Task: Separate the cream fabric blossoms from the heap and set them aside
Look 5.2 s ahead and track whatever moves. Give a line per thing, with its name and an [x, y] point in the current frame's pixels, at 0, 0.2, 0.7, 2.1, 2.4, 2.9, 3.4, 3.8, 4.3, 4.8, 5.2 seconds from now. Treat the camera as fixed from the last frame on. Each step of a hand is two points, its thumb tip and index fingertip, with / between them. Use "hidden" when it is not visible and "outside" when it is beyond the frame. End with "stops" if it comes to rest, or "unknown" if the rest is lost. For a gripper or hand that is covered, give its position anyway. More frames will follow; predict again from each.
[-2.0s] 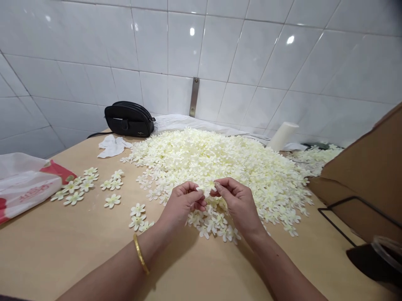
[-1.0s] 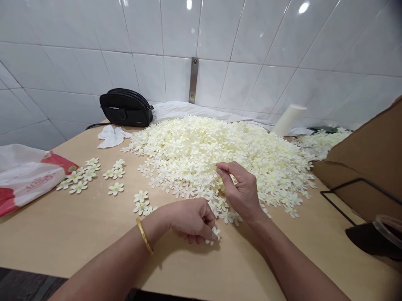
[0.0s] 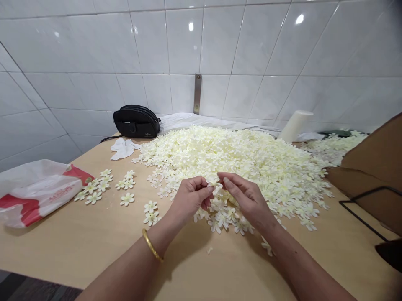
cream fabric blossom: [212, 181] [215, 186] [222, 191] [219, 191] [216, 187] hidden hidden hidden hidden hidden hidden
cream fabric blossom: [268, 247] [268, 247] [268, 247] [268, 247] [268, 247] [268, 247] [268, 247] [268, 247] [271, 238] [240, 214] [224, 204]
left hand: [217, 188]/[211, 194] [221, 193]/[215, 197] [222, 188]/[218, 192] [222, 192]/[220, 195] [216, 190]/[213, 193] [216, 166]/[208, 171] [215, 181]/[211, 186] [229, 248]/[233, 250] [250, 229]/[247, 239] [244, 208]/[243, 220] [224, 194]/[225, 206]
right hand: [225, 185]/[217, 179] [222, 186]/[220, 192] [223, 183]/[229, 196] [223, 188]/[216, 193] [230, 180]/[225, 185] [238, 171]/[232, 171] [278, 195]/[271, 200] [283, 257]/[272, 252] [284, 248]/[278, 248] [249, 211]/[239, 213] [230, 199]/[225, 205]

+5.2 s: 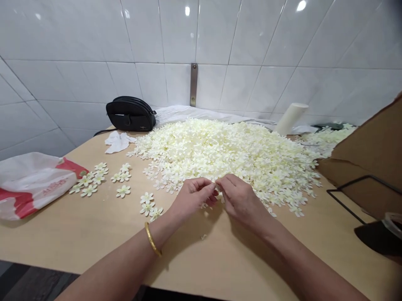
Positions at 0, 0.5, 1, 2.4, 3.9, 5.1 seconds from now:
cream fabric blossom: [219, 194] [216, 189] [213, 189] [209, 187] [211, 190] [209, 183]
left hand: [218, 184]/[218, 196] [215, 179]/[211, 191] [215, 186]/[209, 186] [211, 182]/[210, 189] [213, 187]/[212, 192] [205, 180]/[205, 183]
right hand: [224, 189]/[219, 195] [219, 184]/[219, 195] [218, 185]/[218, 195] [216, 190]/[205, 186] [218, 188]/[209, 193] [222, 203]/[225, 212]

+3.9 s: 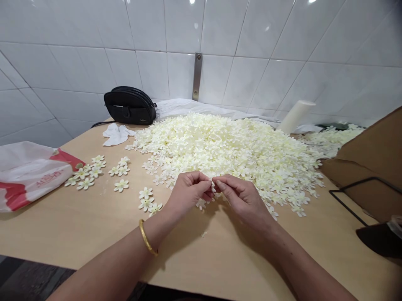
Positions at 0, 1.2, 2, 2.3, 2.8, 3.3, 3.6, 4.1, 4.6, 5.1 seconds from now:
cream fabric blossom: [213, 187] [213, 179] [224, 182] [221, 183] [218, 185] [215, 179] [216, 178] [218, 187] [217, 180] [215, 184]
left hand: [215, 185]/[215, 189] [208, 177]/[207, 180] [221, 184]/[219, 186] [217, 182]/[213, 188] [218, 184]/[215, 183] [217, 185]/[213, 176] [219, 186]/[214, 177] [217, 185]/[214, 186] [219, 186]/[215, 177] [216, 185]/[212, 185]
right hand: [221, 185]/[210, 190] [224, 201]/[227, 211] [227, 179]/[224, 185] [230, 174]/[223, 183] [220, 184]/[217, 183] [223, 183]/[220, 176] [221, 185]/[218, 176] [233, 174]/[228, 169] [221, 185]/[220, 186] [219, 185]/[218, 185]

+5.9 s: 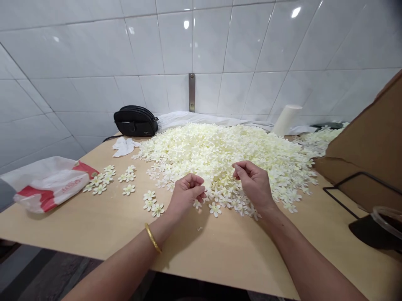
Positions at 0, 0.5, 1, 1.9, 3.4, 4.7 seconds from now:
cream fabric blossom: [205, 191] hidden hidden [112, 195] stops
cream fabric blossom: [215, 209] [215, 209] [215, 209] [219, 184] [214, 181] [213, 188]
left hand: [209, 188]/[205, 185] [159, 203]/[157, 202] unknown
right hand: [237, 167]/[234, 170] [239, 171]/[236, 173] [221, 203]/[224, 212] [221, 183]/[219, 177] [215, 182]/[211, 175] [218, 190]/[212, 194]

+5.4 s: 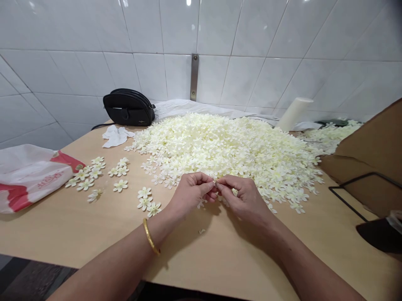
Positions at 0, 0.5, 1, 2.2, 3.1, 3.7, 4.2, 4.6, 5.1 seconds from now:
left hand: [219, 184]/[218, 188] [217, 185]/[213, 185] [215, 180]/[209, 183] [218, 181]/[216, 184] [218, 181]/[216, 186] stops
right hand: [222, 186]/[216, 198] [222, 185]/[217, 192] [239, 171]/[232, 172] [221, 182]/[215, 191] [221, 181]/[217, 191] [226, 185]/[215, 182] [222, 185]/[212, 187] [221, 184]/[213, 193] [224, 180]/[219, 188]

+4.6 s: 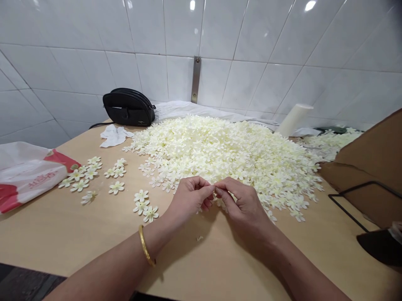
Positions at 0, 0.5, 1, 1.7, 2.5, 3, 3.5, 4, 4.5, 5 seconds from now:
cream fabric blossom: [151, 213] [151, 213] [151, 213] [151, 213] [151, 213] [151, 213] [214, 239] [201, 249] [200, 249] [201, 246]
left hand: [220, 187]/[213, 194] [218, 187]/[213, 192] [203, 155]/[200, 158] [132, 206]/[138, 206] [176, 257]/[186, 237] [198, 266]/[207, 247] [207, 280]/[225, 261] outside/[221, 279] outside/[214, 276] [198, 282]/[209, 287]
right hand: [221, 190]/[213, 198] [224, 185]/[219, 193] [257, 166]/[249, 165] [239, 177]/[232, 170] [212, 267]/[205, 241] [235, 265]/[223, 246] [247, 269]/[228, 248] [229, 293]/[203, 262] [223, 300]/[197, 262] [217, 292]/[195, 256]

